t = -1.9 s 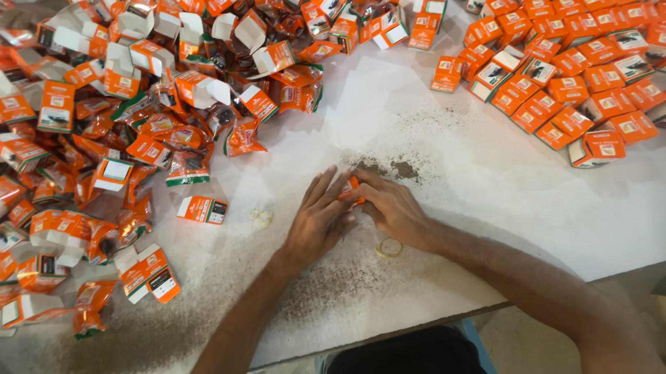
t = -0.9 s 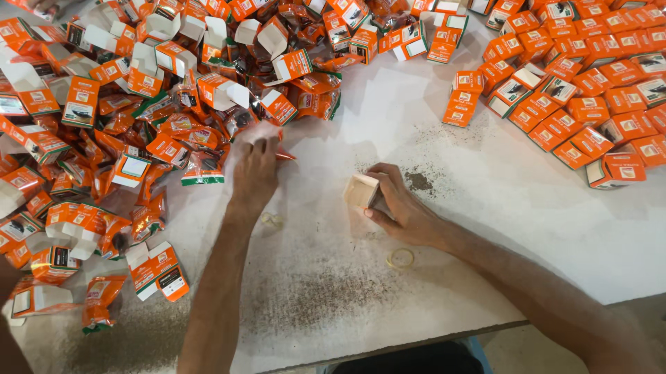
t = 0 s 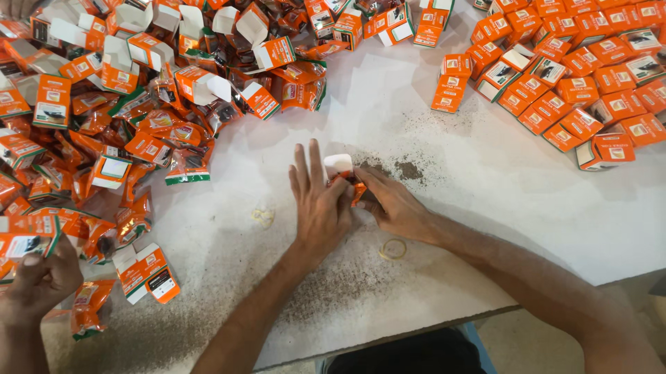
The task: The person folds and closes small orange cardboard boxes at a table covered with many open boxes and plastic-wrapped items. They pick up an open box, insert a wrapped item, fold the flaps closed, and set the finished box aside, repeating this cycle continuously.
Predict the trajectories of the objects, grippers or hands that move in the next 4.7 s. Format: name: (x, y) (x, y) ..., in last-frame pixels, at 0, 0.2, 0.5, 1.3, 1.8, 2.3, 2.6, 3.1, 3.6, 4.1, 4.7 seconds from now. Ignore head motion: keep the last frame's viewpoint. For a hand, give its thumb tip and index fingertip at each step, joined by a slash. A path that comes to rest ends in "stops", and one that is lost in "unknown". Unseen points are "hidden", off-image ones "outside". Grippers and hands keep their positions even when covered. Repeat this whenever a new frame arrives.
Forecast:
small orange cardboard box: (340, 175) (344, 180) (341, 183) (346, 189) (350, 193) (352, 180) (426, 97) stops
small orange cardboard box: (258, 100) (258, 100) (258, 100) (258, 100) (258, 100) (258, 100) (265, 96) (379, 148) (366, 160) (361, 167) (348, 166)
orange plastic-wrapped item: (302, 95) (302, 95) (302, 95) (302, 95) (302, 95) (302, 95) (302, 95) (302, 78) (296, 78) (311, 130) (352, 178)
left hand: (347, 192)/(347, 185) (347, 184)/(349, 175) (338, 186)/(334, 178) (342, 185)/(344, 179) (348, 206)/(347, 191) (338, 206)/(338, 182) (284, 109)/(251, 74) (319, 124)/(326, 89) (283, 110)/(287, 78) (323, 126)/(327, 110) (358, 199)/(350, 170)
right hand: (360, 204)/(354, 169) (359, 202)/(353, 168) (361, 206)/(356, 164) (356, 211)/(350, 184) (355, 209)/(357, 180) (373, 192)/(358, 174) (382, 159)/(397, 121) (374, 165)/(383, 128) (362, 177)/(369, 142) (367, 189)/(365, 158) (359, 198)/(357, 168)

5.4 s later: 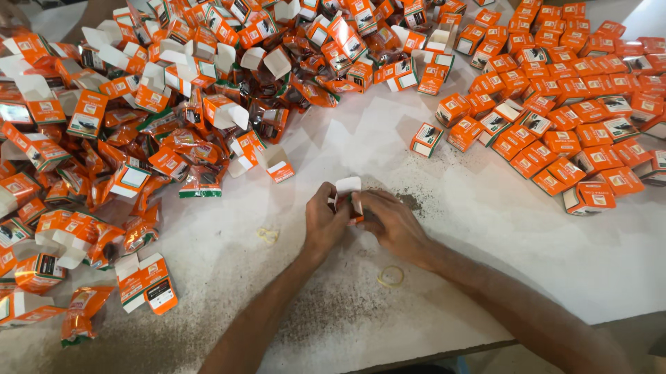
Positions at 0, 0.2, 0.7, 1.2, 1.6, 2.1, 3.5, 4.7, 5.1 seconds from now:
small orange cardboard box: (350, 202) (351, 202) (359, 208) (360, 211) (406, 153) (444, 113) stops
small orange cardboard box: (276, 163) (276, 163) (276, 163) (276, 163) (276, 164) (372, 182) (357, 190) (358, 205) (363, 203)
orange plastic-wrapped item: (315, 92) (315, 92) (315, 92) (315, 92) (315, 92) (318, 95) (363, 202) hidden hidden
left hand: (345, 199)/(341, 198) (342, 207)/(344, 201) (352, 213)/(353, 196) (353, 230)/(353, 215) (301, 183)/(297, 162) (328, 118)/(333, 97) (361, 203)/(356, 191) (355, 219)/(356, 199) (348, 223)/(354, 213)
right hand: (363, 225)/(358, 194) (367, 226)/(355, 198) (360, 224)/(364, 200) (360, 226)/(365, 193) (389, 185)/(402, 151) (370, 204)/(380, 170) (363, 222)/(362, 194) (364, 218)/(372, 193) (361, 220)/(365, 190)

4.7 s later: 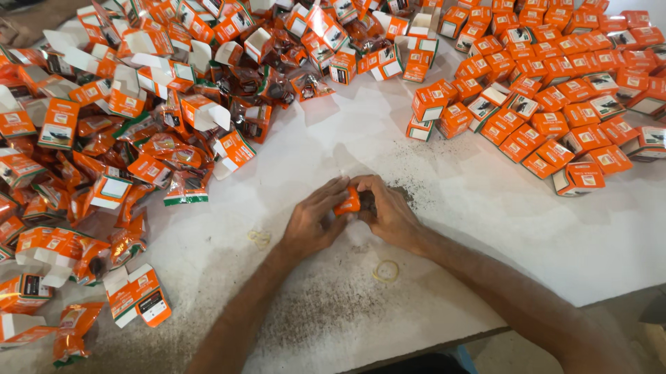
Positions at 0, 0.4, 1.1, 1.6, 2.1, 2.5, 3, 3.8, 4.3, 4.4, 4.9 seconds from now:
small orange cardboard box: (431, 101) (431, 101) (449, 96) hidden hidden hidden hidden hidden hidden hidden hidden
small orange cardboard box: hidden hidden hidden hidden (350, 102) (314, 152) (314, 152) (362, 161) (372, 231) (369, 224) (368, 212)
orange plastic-wrapped item: hidden hidden hidden hidden hidden hidden hidden hidden hidden (302, 135) (358, 214)
left hand: (347, 214)/(346, 194) (340, 218)/(345, 208) (326, 212)/(320, 195) (334, 212)/(323, 189) (341, 212)/(327, 186) (344, 212)/(326, 179) (340, 203)/(315, 169) (329, 184)/(315, 154) (325, 140)/(311, 115) (311, 146)/(300, 129) (349, 229)/(357, 214)
right hand: (355, 212)/(362, 187) (352, 215)/(355, 184) (438, 106)/(457, 80) outside/(456, 4) (316, 45)/(317, 27) outside (288, 48)/(282, 31) (368, 176)/(365, 147) (379, 249)/(375, 213) (374, 243)/(370, 207) (367, 235)/(366, 201)

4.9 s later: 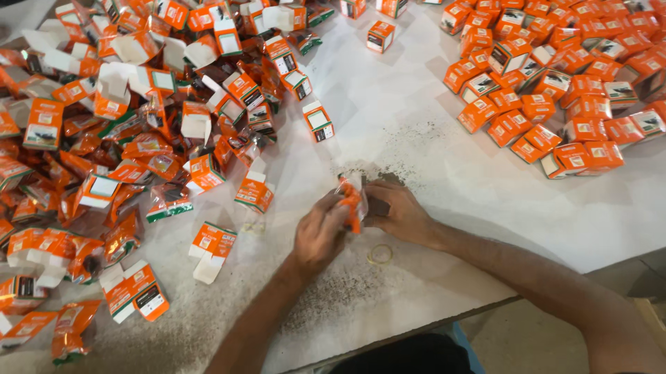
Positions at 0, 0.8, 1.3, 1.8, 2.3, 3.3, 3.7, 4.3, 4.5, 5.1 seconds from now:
small orange cardboard box: (359, 199) (345, 190) (353, 196) (360, 202) (363, 198) hidden hidden hidden hidden hidden
small orange cardboard box: (255, 190) (255, 190) (255, 190) (255, 190) (255, 190) (354, 185) (355, 193) (352, 189) (350, 193) (351, 198)
orange plastic-wrapped item: hidden hidden hidden hidden hidden (257, 148) (350, 212) (348, 201) (350, 203) hidden
left hand: (342, 218)/(349, 202) (350, 193)/(336, 180) (340, 195)/(345, 198) (363, 217)/(359, 195) (363, 223)/(355, 216) (266, 162)/(253, 132) (342, 222)/(339, 204) (346, 199)/(338, 183) (348, 193)/(340, 188) (346, 200)/(346, 189)
right hand: (361, 224)/(358, 190) (360, 223)/(358, 180) (365, 213)/(354, 191) (368, 213)/(372, 182) (366, 218)/(362, 199) (366, 210)/(365, 177) (363, 220)/(359, 187) (361, 222)/(359, 183) (362, 221)/(360, 186) (366, 220)/(357, 195)

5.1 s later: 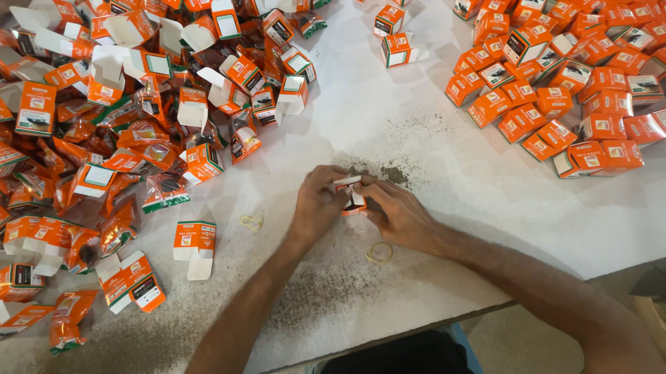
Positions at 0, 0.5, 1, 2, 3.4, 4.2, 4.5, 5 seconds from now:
small orange cardboard box: (351, 195) (358, 197) (449, 106) (456, 105) stops
small orange cardboard box: (399, 50) (399, 50) (399, 50) (359, 181) (355, 186) (364, 190) (363, 190) (384, 157)
orange plastic-wrapped item: hidden hidden hidden (241, 125) (357, 188) hidden hidden hidden
left hand: (347, 193)/(347, 183) (354, 210)/(353, 200) (352, 139)/(348, 119) (260, 129)/(240, 115) (356, 183)/(349, 174) (353, 196)/(357, 179) (359, 200)/(358, 187) (330, 170)/(323, 152)
right hand: (368, 214)/(358, 189) (368, 213)/(361, 191) (400, 165)/(414, 132) (364, 202)/(363, 167) (364, 209)/(368, 170) (365, 207)/(373, 183) (364, 207)/(371, 179) (390, 176)/(392, 154)

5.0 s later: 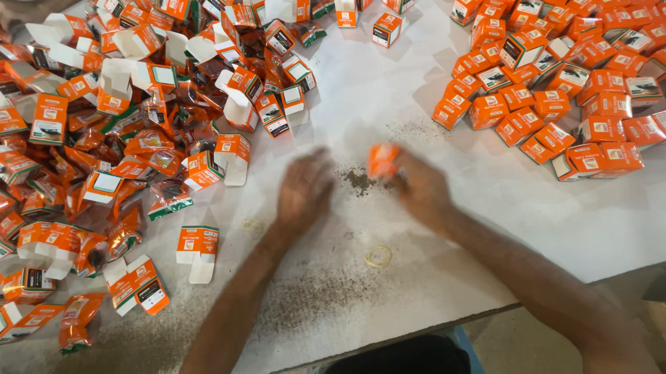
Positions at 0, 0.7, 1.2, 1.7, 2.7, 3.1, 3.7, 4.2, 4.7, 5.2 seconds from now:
small orange cardboard box: (383, 162) (425, 118) stops
small orange cardboard box: hidden (369, 173) (369, 176) (362, 177) (359, 186) (359, 188) (364, 190) (420, 117) (449, 136) (449, 136)
small orange cardboard box: hidden hidden hidden (265, 124) (265, 124) (265, 124) (265, 124) (265, 124) (391, 158) (369, 176)
orange plastic-wrapped item: hidden hidden (267, 74) (370, 192) (357, 192) hidden hidden hidden hidden hidden
orange plastic-wrapped item: hidden hidden hidden (272, 71) (272, 71) (272, 71) (272, 71) (272, 71) (272, 71) (311, 109)
left hand: (330, 175)/(323, 157) (299, 89)/(291, 73) (288, 87)/(286, 72) (358, 198)/(365, 181) (346, 180)/(357, 178) (355, 186)/(354, 176) (362, 201)/(360, 192) (310, 155)/(292, 129) (346, 149)/(361, 114) (314, 125)/(317, 99)
right hand: (389, 180)/(390, 159) (371, 196)/(378, 152) (374, 195)/(373, 163) (372, 207)/(371, 180) (371, 208)/(364, 180) (371, 209)/(366, 187) (368, 206)/(373, 179) (405, 154)/(415, 126) (381, 188)/(388, 153) (371, 199)/(371, 167)

